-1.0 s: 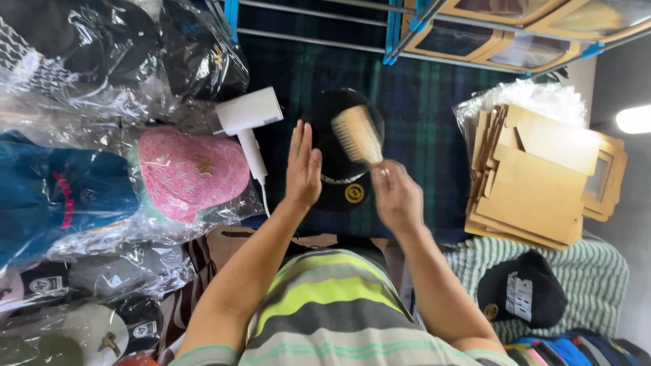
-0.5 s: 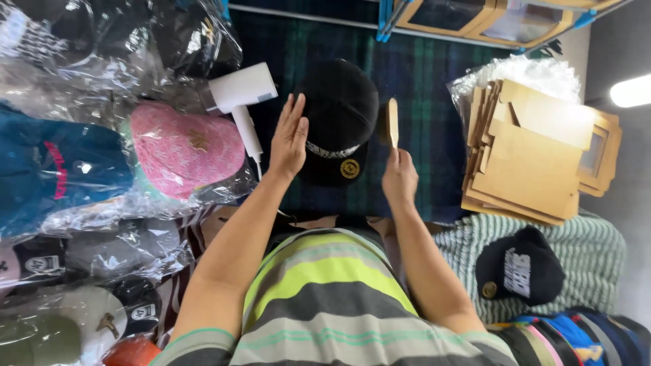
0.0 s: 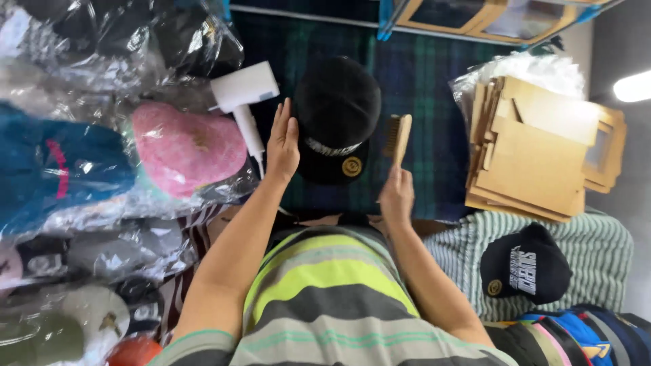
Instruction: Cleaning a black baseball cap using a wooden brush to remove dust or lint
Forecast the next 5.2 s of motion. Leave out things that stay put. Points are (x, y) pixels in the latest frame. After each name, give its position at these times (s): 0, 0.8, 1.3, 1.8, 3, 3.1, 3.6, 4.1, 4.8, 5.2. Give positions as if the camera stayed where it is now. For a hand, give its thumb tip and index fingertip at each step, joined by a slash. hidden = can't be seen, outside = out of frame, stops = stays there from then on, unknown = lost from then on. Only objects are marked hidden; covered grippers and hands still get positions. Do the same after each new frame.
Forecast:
wooden brush: (400, 142) (355, 176) (358, 185) (410, 143) (328, 150) (313, 162) (331, 128) (327, 165) (406, 137) (379, 100)
left hand: (291, 118)/(286, 98) (302, 164)/(304, 171) (301, 163)/(304, 171) (298, 161)/(303, 168) (293, 168)/(297, 169) (294, 168)/(295, 164) (305, 173)/(302, 164) stops
right hand: (398, 167)/(391, 176) (374, 191)/(378, 186) (377, 201)/(381, 195) (422, 159)/(426, 158) (351, 171)/(358, 163) (334, 185)/(341, 180) (351, 153)/(359, 153) (346, 174)/(350, 169) (418, 158)/(424, 158) (392, 130)/(399, 134)

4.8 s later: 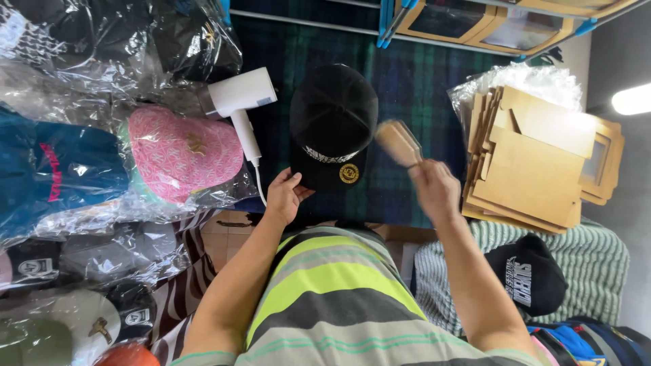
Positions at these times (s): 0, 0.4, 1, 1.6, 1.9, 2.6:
wooden brush: (402, 146) (374, 109) (330, 196) (392, 112) (423, 119) (405, 124)
left hand: (299, 174)/(297, 169) (298, 176)/(297, 169) (297, 176)/(296, 171) (299, 174)/(298, 168) (301, 176)/(298, 169) (294, 73)/(303, 72)
right hand: (414, 168)/(419, 167) (387, 140)/(394, 144) (349, 206)/(353, 198) (403, 125)/(400, 136) (419, 146)/(423, 135) (380, 87)/(356, 89)

